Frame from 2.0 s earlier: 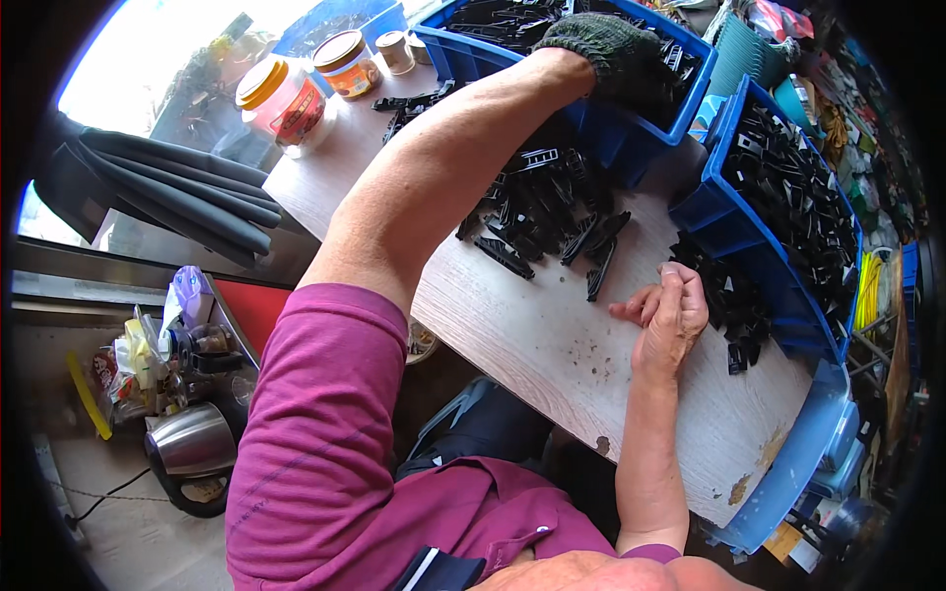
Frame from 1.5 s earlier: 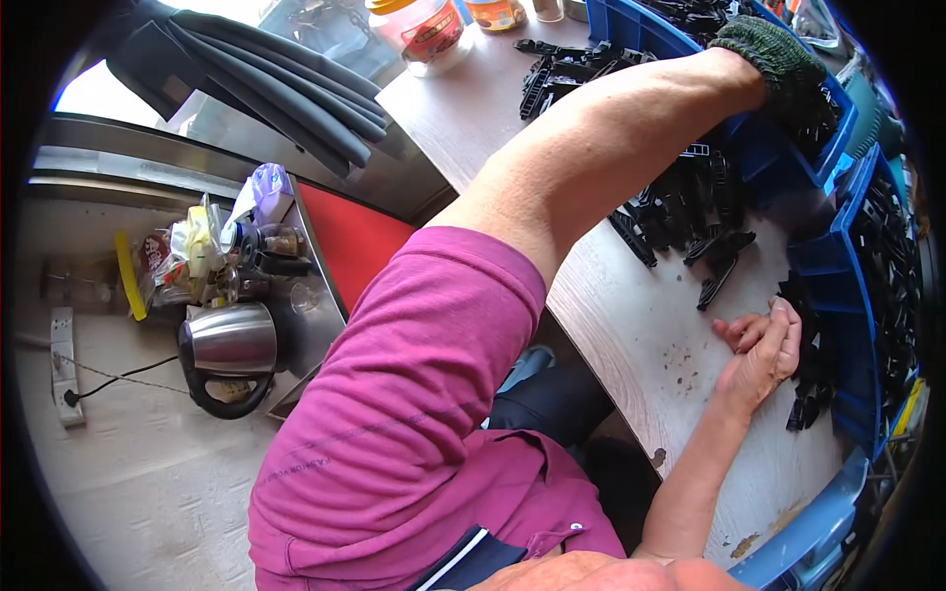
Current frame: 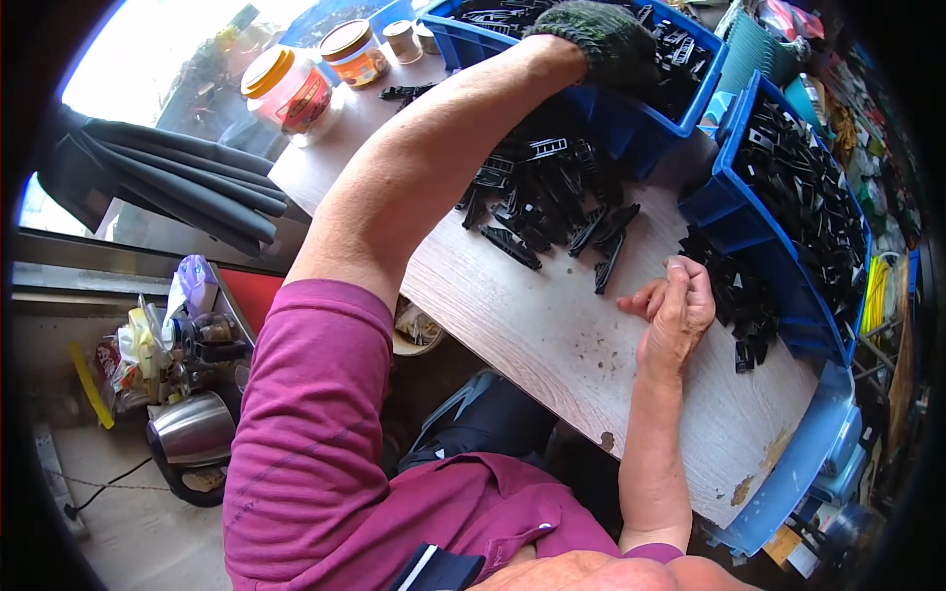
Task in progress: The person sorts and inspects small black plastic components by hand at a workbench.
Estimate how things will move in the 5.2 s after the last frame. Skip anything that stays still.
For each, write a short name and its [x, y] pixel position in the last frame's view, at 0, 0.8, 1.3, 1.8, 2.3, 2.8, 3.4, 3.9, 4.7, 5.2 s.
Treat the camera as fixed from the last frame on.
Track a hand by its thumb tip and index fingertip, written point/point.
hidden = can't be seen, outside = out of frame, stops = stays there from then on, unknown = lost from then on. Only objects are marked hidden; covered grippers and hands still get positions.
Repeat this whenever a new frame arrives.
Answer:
first handful of black plastic parts: hidden hidden [720, 83] [513, 40] [498, 92] [487, 192] [487, 192] [487, 192] hidden hidden
second handful of black plastic parts: hidden hidden hidden hidden hidden hidden hidden [587, 62] [473, 133] [417, 182]
left hand: [646, 36]/[614, 23] [646, 56]/[616, 30] [679, 52]/[658, 21] outside [496, 79]/[488, 56] [501, 64]/[499, 26] [625, 77]/[615, 56] [595, 52]/[582, 40] [473, 94]/[461, 69] [477, 49]/[459, 15]
right hand: [674, 261]/[662, 260] [676, 269]/[664, 268] [714, 283]/[703, 278] [647, 229]/[634, 231] [642, 231]/[630, 231] [621, 237]/[610, 240] [668, 265]/[657, 266] [645, 254]/[632, 255] [631, 245]/[620, 246] [629, 248]/[617, 249]

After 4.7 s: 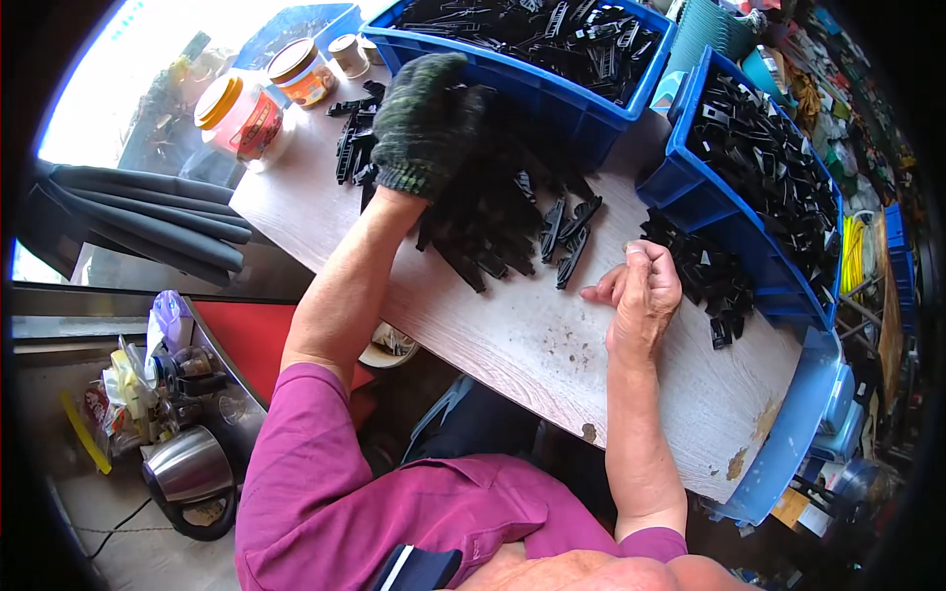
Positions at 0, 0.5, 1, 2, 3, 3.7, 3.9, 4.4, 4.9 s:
second handful of black plastic parts: [476, 133] [419, 182] [419, 182] [419, 182] hidden hidden hidden hidden hidden
third handful of black plastic parts: hidden hidden hidden outside [437, 97] [439, 128] hidden hidden hidden
left hand: [475, 94]/[463, 69] [480, 49]/[462, 15] [484, 12]/outside outside [436, 63]/[423, 42] [405, 71]/[392, 40] [456, 142]/[452, 95] [546, 281]/[563, 255] [572, 286]/[590, 271]
right hand: [633, 246]/[622, 247] [630, 249]/[619, 250] [645, 245]/[632, 243] [645, 240]/[632, 241] [645, 242]/[633, 243] [644, 234]/[632, 234] [645, 235]/[634, 233] [641, 227]/[632, 226] [661, 248]/[656, 247]

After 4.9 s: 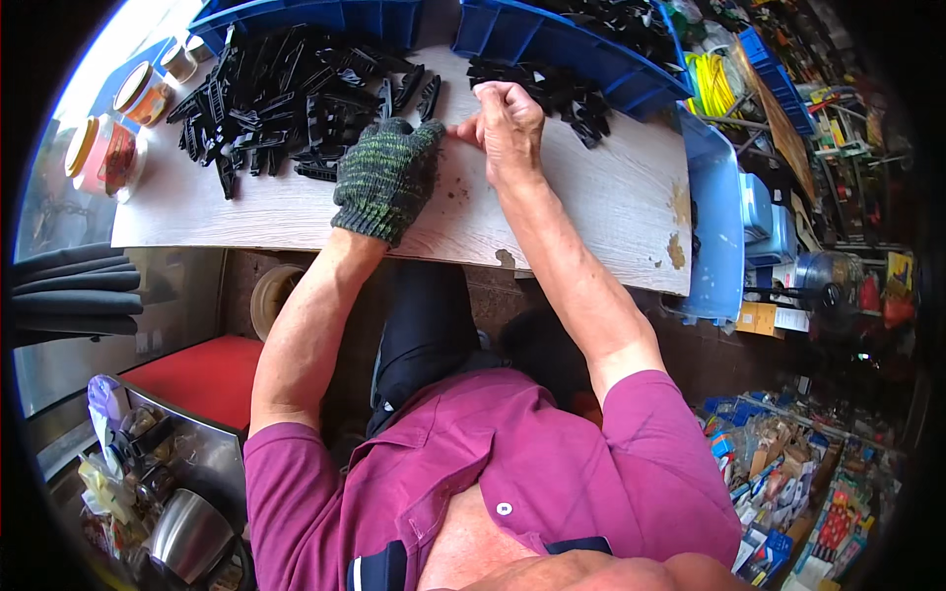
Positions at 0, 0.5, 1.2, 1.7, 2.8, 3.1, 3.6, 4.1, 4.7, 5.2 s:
long black plastic clip body: hidden hidden [453, 150] [456, 153] [455, 152] [453, 156] [440, 160] [440, 160] [506, 186] [535, 205]
small black plastic lever: hidden hidden hidden [591, 130] [580, 143] [576, 147] [549, 166] [512, 191] [555, 178] [555, 195]
left hand: [420, 153]/[429, 134] [436, 154]/[433, 132] [446, 160]/[442, 141] [447, 159]/[445, 135] [441, 157]/[440, 137] [445, 151]/[441, 128] [520, 195]/[512, 175] [503, 208]/[502, 181] [491, 191]/[486, 178] [515, 210]/[519, 194]
right hand: [480, 86]/[477, 90] [575, 129]/[595, 127] [571, 128]/[584, 128] [570, 124]/[587, 120] [567, 129]/[575, 129] [573, 126]/[578, 135] [525, 165]/[530, 168] [515, 172]/[511, 196] [573, 170]/[558, 196] [570, 182]/[557, 204]

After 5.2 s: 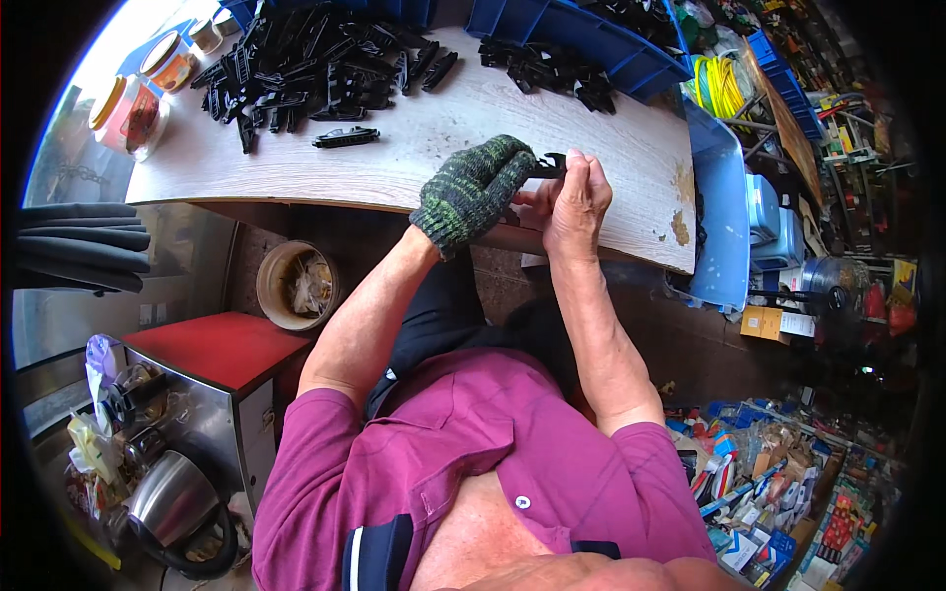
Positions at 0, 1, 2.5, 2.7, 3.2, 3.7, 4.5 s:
long black plastic clip body: [544, 167] [663, 144] hidden hidden hidden hidden hidden
long black plastic clip body: [439, 71] [439, 71] [439, 71] [439, 71] [439, 71] [540, 144] hidden
small black plastic lever: [563, 161] [676, 153] hidden hidden hidden hidden hidden
small black plastic lever: hidden hidden [557, 152] [552, 146] [568, 146] [584, 146] hidden
left hand: [525, 172]/[529, 160] [460, 78]/[453, 59] [542, 152]/[549, 128] [546, 155]/[550, 132] [536, 136]/[524, 128] [515, 149]/[512, 136] [572, 167]/[566, 143]
right hand: [578, 149]/[565, 170] [689, 151]/[675, 161] [568, 144]/[560, 159] [560, 144]/[549, 158] [550, 144]/[540, 150] [597, 137]/[585, 158] [602, 147]/[593, 165]

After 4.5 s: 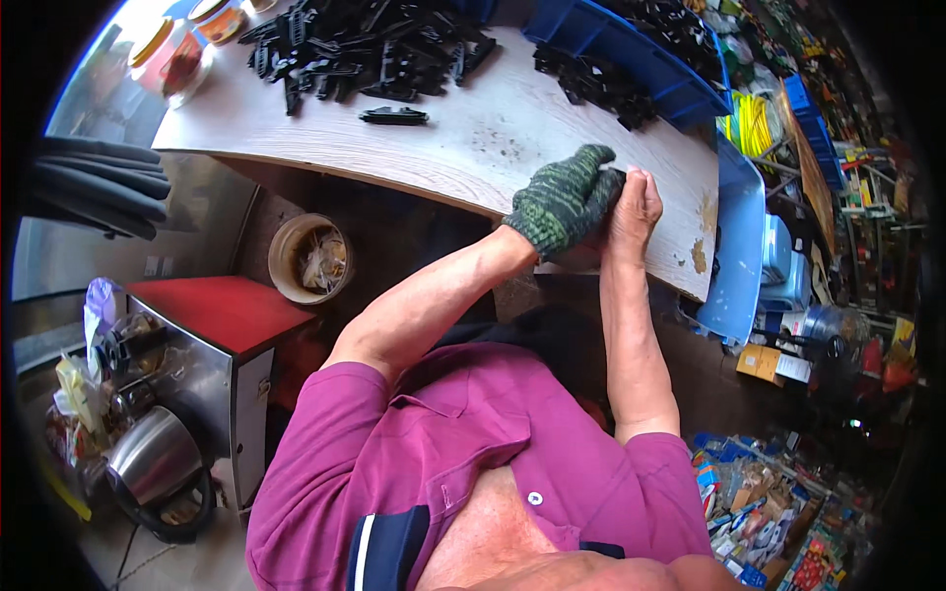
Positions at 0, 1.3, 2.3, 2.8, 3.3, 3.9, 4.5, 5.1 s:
long black plastic clip body: [393, 115] [510, 137] [492, 138] [508, 137] [579, 177] [584, 179] [582, 175] [580, 171]
small black plastic lever: hidden [641, 131] [604, 149] [577, 162] [593, 173] stops
left hand: [604, 180]/[600, 156] [511, 143]/[498, 125] [562, 177]/[553, 166] [507, 147]/[497, 133] [564, 173]/[561, 169] [566, 168]/[563, 156] [569, 185]/[567, 154] [410, 112]/[408, 89]
right hand: [634, 165]/[623, 181] [622, 124]/[636, 123] [583, 145]/[576, 168] [592, 152]/[582, 176] [611, 166]/[589, 169] [611, 171]/[596, 186] [610, 172]/[598, 190] [612, 162]/[600, 185]

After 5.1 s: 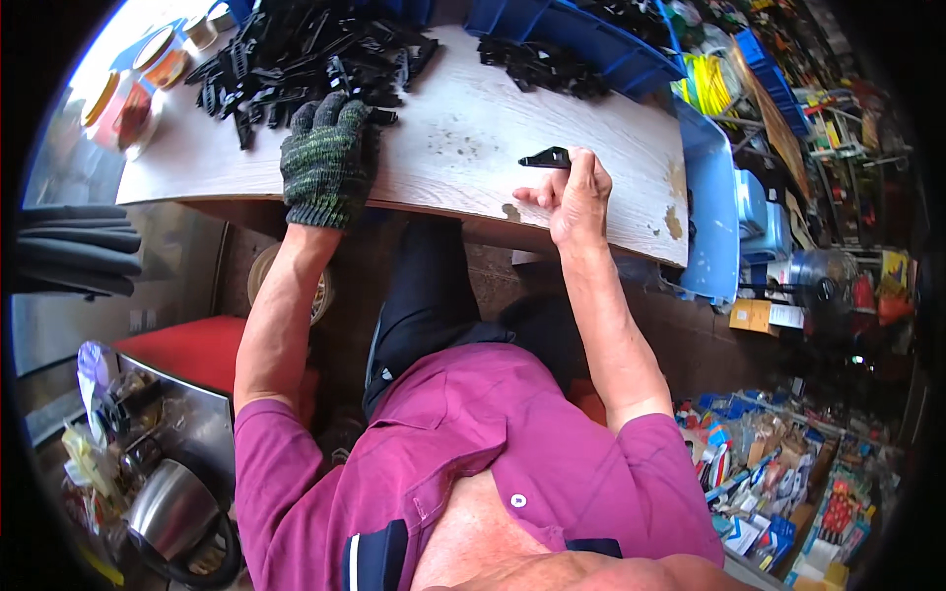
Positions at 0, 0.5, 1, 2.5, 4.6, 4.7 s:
long black plastic clip body: [545, 158] [673, 133] hidden hidden hidden hidden
long black plastic clip body: [377, 117] [451, 127] [453, 127] [439, 130] [691, 147] [691, 147]
long black plastic clip body: hidden [346, 112] [346, 112] [346, 112] [440, 128] [447, 128]
left hand: [367, 124]/[361, 101] [425, 140]/[434, 117] [433, 140]/[434, 118] [531, 174]/[536, 150] [432, 156]/[435, 140] [437, 153]/[442, 136]
right hand: [577, 145]/[567, 169] [667, 132]/[660, 140] [592, 81]/[595, 89] [553, 152]/[537, 171] [633, 115]/[628, 128] [629, 111]/[625, 125]

